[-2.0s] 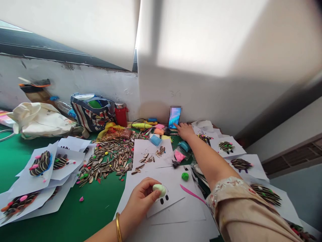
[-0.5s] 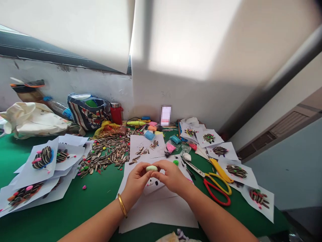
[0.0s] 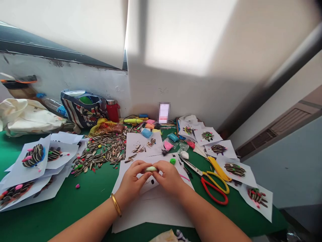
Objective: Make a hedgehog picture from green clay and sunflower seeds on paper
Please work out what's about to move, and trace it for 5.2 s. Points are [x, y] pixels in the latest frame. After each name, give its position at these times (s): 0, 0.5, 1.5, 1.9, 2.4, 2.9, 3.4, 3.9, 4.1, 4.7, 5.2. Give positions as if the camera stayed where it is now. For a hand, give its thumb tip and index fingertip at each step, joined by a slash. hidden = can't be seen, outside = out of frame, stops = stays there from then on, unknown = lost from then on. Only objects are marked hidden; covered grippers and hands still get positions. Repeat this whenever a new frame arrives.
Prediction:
left hand: [150, 172]/[153, 167] [150, 173]/[151, 166] [150, 171]/[153, 169] [151, 172]/[152, 164] [151, 171]/[152, 166] [151, 171]/[151, 166] [150, 168]/[151, 171] [152, 170]/[149, 169] [153, 172]/[152, 164] [152, 169]/[153, 173] [149, 166]/[149, 168]
right hand: [152, 171]/[151, 173] [154, 174]/[150, 168] [150, 178]/[148, 175] [152, 173]/[152, 175] [153, 174]/[150, 175] [153, 173]/[150, 173] [151, 177]/[148, 169] [152, 174]/[151, 170] [154, 172]/[152, 172] [152, 175]/[148, 169] [160, 166]/[158, 161]

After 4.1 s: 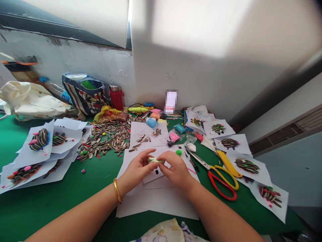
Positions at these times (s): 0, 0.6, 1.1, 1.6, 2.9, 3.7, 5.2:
large pale green clay lump: [155, 161] [155, 163] [155, 156] [150, 162] [150, 157] [152, 159] [156, 160]
left hand: [157, 163]/[157, 154] [156, 160]/[157, 164] [153, 156]/[153, 158] [159, 164]/[156, 163] [155, 159]/[153, 154] [156, 161]/[155, 157] [157, 164]/[157, 155]
right hand: [158, 163]/[156, 163] [156, 166]/[153, 159] [165, 157]/[163, 152] [158, 162]/[156, 160] [170, 150]/[166, 147] [157, 165]/[155, 155] [157, 163]/[154, 162]

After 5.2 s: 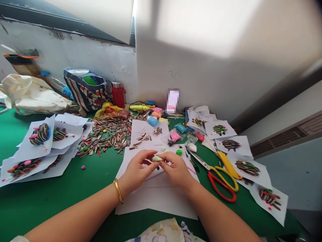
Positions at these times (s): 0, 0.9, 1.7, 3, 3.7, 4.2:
left hand: [158, 162]/[158, 154] [154, 156]/[156, 153] [157, 161]/[156, 159] stops

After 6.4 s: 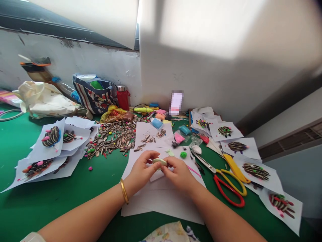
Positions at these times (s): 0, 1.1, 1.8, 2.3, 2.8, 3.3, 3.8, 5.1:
right hand: [162, 166]/[162, 170] [162, 165]/[162, 169] [164, 164]/[157, 156] [163, 163]/[161, 161] [165, 161]/[164, 159] [161, 167]/[163, 164] [163, 165]/[162, 164] [164, 159]/[163, 160]

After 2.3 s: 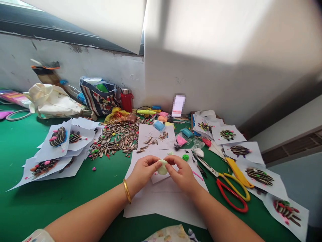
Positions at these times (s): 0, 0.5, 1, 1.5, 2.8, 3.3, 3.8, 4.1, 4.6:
large pale green clay lump: [163, 167] [164, 166] [162, 168] [163, 166] [162, 162] [163, 165] [164, 160] [164, 162] [161, 168]

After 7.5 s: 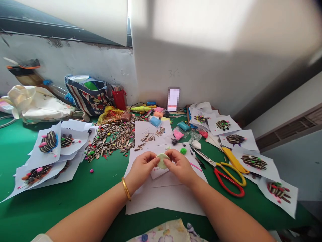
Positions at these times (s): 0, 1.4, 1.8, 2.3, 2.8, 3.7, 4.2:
large pale green clay lump: [163, 161] [159, 160] [158, 160] [160, 165] [161, 166] [156, 159] [159, 161]
left hand: [162, 158]/[159, 161] [161, 157]/[163, 157] [161, 157]/[161, 158] [164, 160]/[163, 164] [165, 161]/[165, 164] [157, 153]/[158, 155] [162, 158]/[158, 159]
right hand: [165, 159]/[165, 159] [166, 161]/[159, 153] [167, 167]/[158, 152] [167, 168]/[157, 154] [170, 163]/[156, 156] [169, 159]/[160, 152] [164, 159]/[164, 158]

